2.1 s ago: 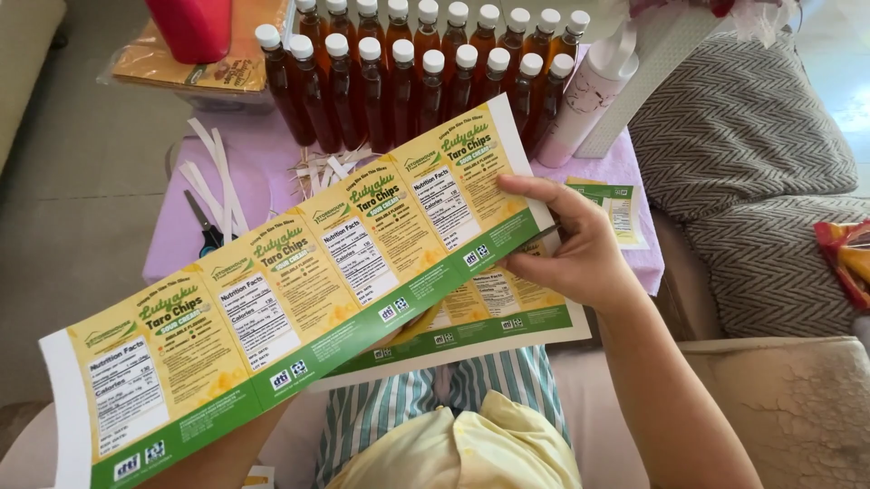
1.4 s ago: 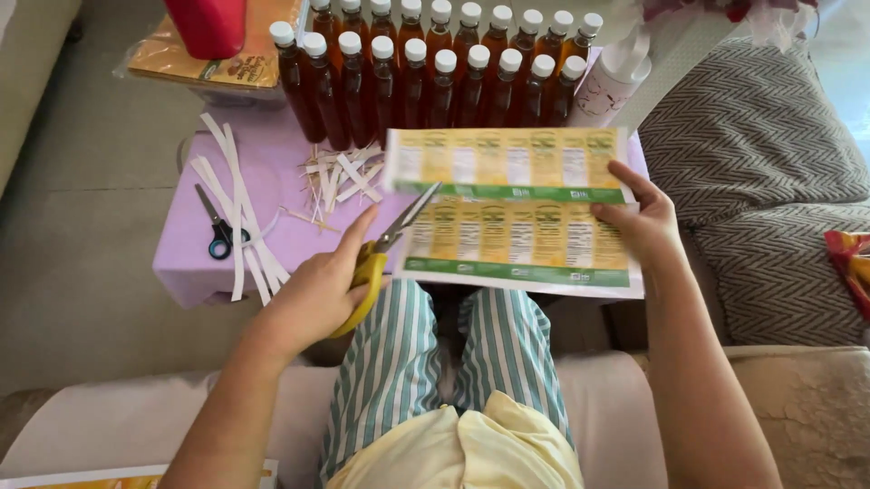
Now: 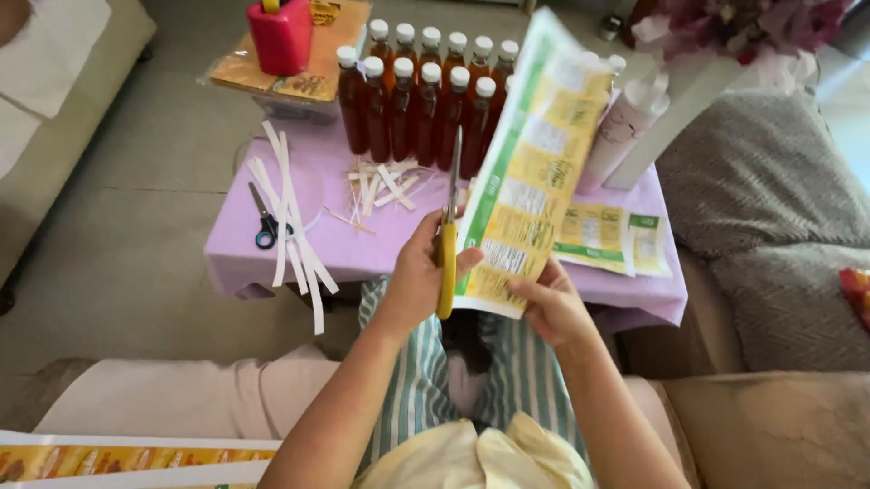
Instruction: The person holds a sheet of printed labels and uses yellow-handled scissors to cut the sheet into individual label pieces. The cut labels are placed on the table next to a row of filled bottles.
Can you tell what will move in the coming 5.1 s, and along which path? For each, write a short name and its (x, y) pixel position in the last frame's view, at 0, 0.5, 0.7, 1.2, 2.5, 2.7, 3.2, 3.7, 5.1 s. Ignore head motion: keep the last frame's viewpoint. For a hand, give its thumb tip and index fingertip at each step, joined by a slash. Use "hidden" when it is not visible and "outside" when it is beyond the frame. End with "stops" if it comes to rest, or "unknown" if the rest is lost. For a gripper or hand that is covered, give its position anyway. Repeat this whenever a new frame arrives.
yellow-handled scissors: (449, 234) (431, 167) (435, 137) (456, 153) (481, 175) (481, 178) (481, 180) (480, 178) (478, 169)
yellow-green label sheet with wide white border: (533, 170) (602, 151) (631, 125) (615, 133) (604, 129) (606, 133) (608, 135) stops
left hand: (479, 262)/(460, 223) (466, 185)/(459, 124) (464, 148)/(443, 98) (479, 163)/(456, 118) (489, 187)/(475, 142) (489, 194)/(476, 143) (487, 197)/(479, 145) (487, 192)/(479, 147) (485, 187)/(475, 140)
right hand: (510, 286)/(518, 246) (514, 217)/(509, 202) (542, 167)/(547, 168) (522, 126)/(546, 129) (527, 134)/(525, 137) (529, 136)/(523, 142) (530, 138)/(525, 142) (530, 136)/(540, 129) (520, 129)/(529, 116)

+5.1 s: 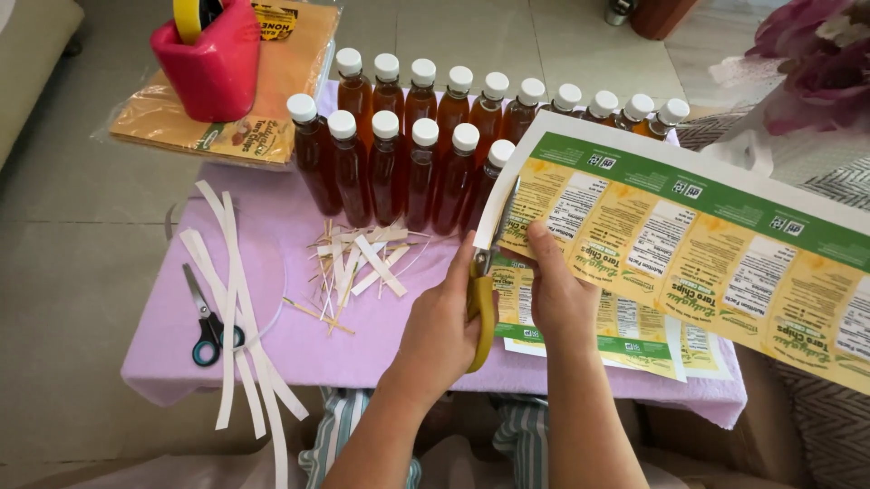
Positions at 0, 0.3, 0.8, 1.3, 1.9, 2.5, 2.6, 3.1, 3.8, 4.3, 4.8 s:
yellow-handled scissors: (481, 278) (482, 280) (482, 278) (474, 270) (474, 273) (475, 273) (475, 271) (472, 265) (469, 258) (464, 256) (417, 244)
yellow-green label sheet with wide white border: (693, 244) (694, 246) (692, 252) (682, 249) (681, 247) (682, 252) (681, 251) (675, 255) (676, 257) (669, 255) (672, 243)
short white paper offcut: (500, 190) (501, 190) (497, 191) (482, 192) (486, 192) (483, 196) (476, 201) (463, 209) (459, 210) (452, 214) (389, 238)
left hand: (493, 305)/(472, 234) (492, 301)/(473, 236) (495, 306)/(469, 234) (486, 295)/(458, 227) (477, 307)/(460, 230) (489, 300)/(460, 232) (490, 295)/(458, 227) (489, 283)/(455, 218) (495, 279)/(461, 217) (491, 276)/(468, 237) (450, 263)/(426, 230)
right hand: (541, 223)/(552, 200) (541, 220)/(554, 194) (539, 231)/(551, 206) (519, 241)/(535, 222) (516, 225)/(531, 212) (515, 227)/(533, 217) (509, 232)/(529, 220) (495, 239)/(509, 222) (493, 246)/(507, 230) (491, 246)/(502, 230) (507, 257)/(512, 242)

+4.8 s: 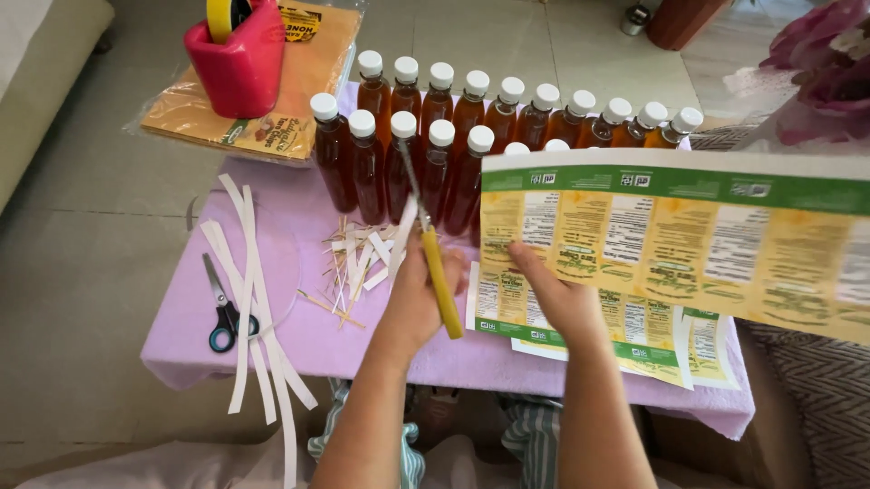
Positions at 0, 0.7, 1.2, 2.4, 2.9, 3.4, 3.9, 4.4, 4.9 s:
yellow-handled scissors: (430, 242) (464, 239) (501, 279) (511, 286) (510, 285) (510, 285) (509, 283) (509, 283) (502, 281)
yellow-green label sheet with wide white border: (680, 247) (605, 143) (722, 148) (693, 152) (692, 150) (689, 149) stops
short white paper offcut: (402, 235) (386, 258) stops
left hand: (461, 260)/(438, 228) (496, 248)/(470, 208) (520, 296)/(486, 230) (515, 313)/(496, 238) (515, 312)/(496, 237) (515, 312)/(497, 236) (513, 312)/(498, 236) (513, 311)/(498, 236) (505, 311)/(495, 239)
right hand: (517, 257)/(522, 243) (566, 251)/(655, 168) (637, 226)/(733, 180) (613, 230)/(700, 173) (613, 228)/(701, 173) (613, 228)/(700, 174) (612, 229)/(699, 173) (612, 228)/(697, 174) (608, 231)/(693, 171)

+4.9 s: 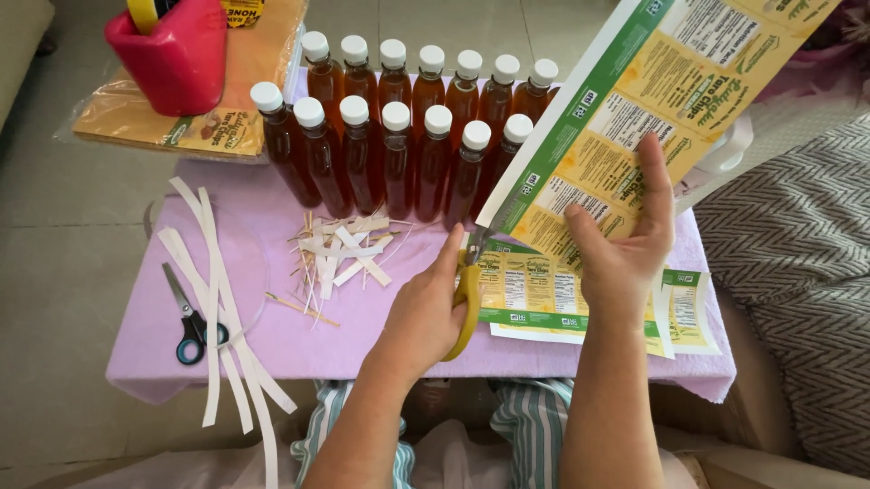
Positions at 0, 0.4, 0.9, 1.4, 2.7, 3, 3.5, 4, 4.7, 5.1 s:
yellow-handled scissors: (469, 269) (468, 270) (468, 269) (458, 267) (447, 270) (442, 268) (441, 268) (442, 269) (463, 283) (466, 276)
yellow-green label sheet with wide white border: (646, 109) (644, 109) (638, 108) (600, 98) (570, 88) (559, 87) (558, 87) (562, 92) (608, 135) (599, 144)
left hand: (473, 299)/(458, 226) (472, 301)/(461, 230) (479, 299)/(464, 238) (475, 292)/(443, 222) (466, 282)/(428, 219) (460, 278)/(422, 217) (456, 277)/(423, 219) (459, 279)/(431, 218) (476, 296)/(463, 228) (471, 296)/(451, 227)
right hand: (570, 209)/(651, 138) (571, 209)/(649, 140) (559, 208)/(651, 137) (523, 229)/(601, 146) (495, 243)/(549, 162) (488, 243)/(540, 166) (487, 242)/(541, 166) (487, 245)/(536, 165) (566, 193)/(631, 136) (557, 198)/(633, 124)

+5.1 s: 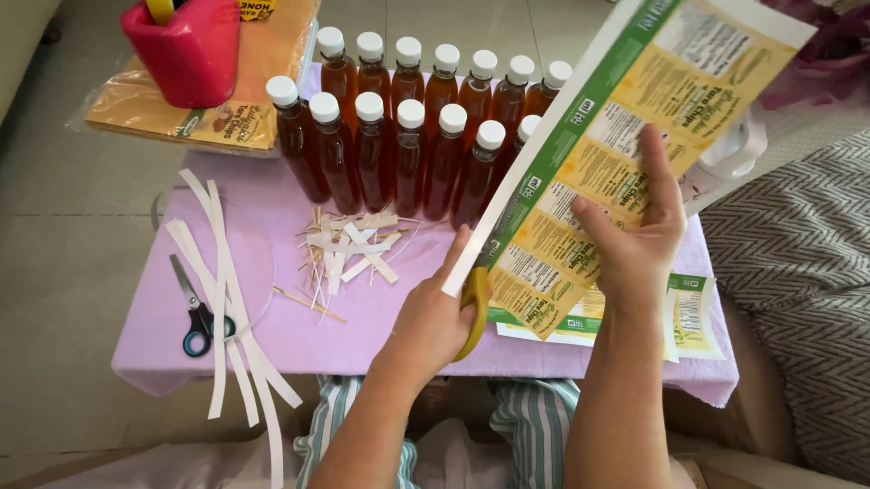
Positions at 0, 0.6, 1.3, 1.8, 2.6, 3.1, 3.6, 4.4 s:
yellow-green label sheet with wide white border: (618, 147) (603, 161) (610, 168) (609, 169) (612, 171) (586, 168) stops
left hand: (483, 294)/(464, 226) (489, 310)/(474, 237) (491, 306)/(487, 222) (488, 305)/(479, 226) (486, 303)/(480, 229) (493, 295)/(473, 216) stops
right hand: (573, 199)/(654, 128) (567, 200)/(617, 152) (586, 204)/(642, 151) (578, 210)/(636, 151) (580, 211)/(639, 153) (552, 219)/(607, 156) (550, 220)/(601, 158) (548, 219)/(600, 157)

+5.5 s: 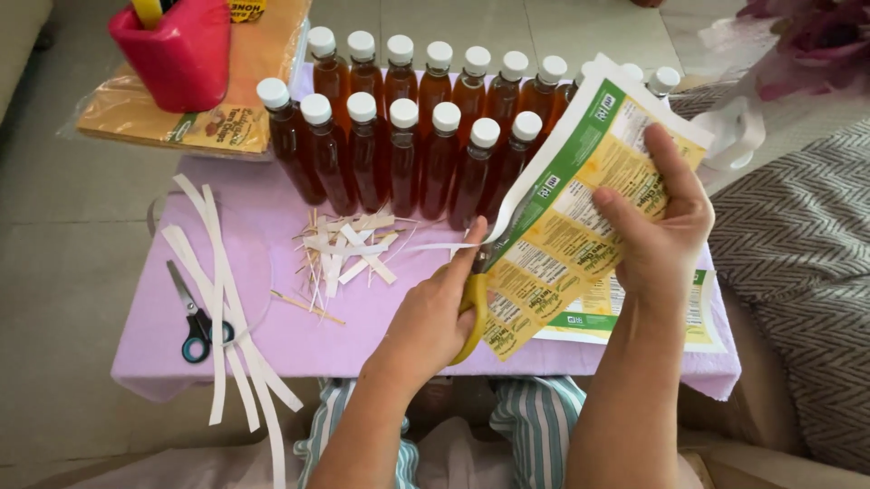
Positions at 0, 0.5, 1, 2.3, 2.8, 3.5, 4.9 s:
yellow-green label sheet with wide white border: (585, 211) (579, 214) (577, 217) (564, 221) (565, 222) (554, 230) (541, 242)
left hand: (483, 310)/(480, 222) (488, 309)/(479, 219) (482, 311)/(479, 223) (487, 301)/(476, 216) (487, 304)/(478, 218) (501, 291)/(479, 213) (501, 286)/(476, 206)
right hand: (599, 194)/(654, 131) (588, 203)/(637, 136) (587, 204)/(636, 138) (566, 211)/(611, 140) (566, 211)/(612, 141) (551, 219)/(595, 152) (536, 232)/(562, 175)

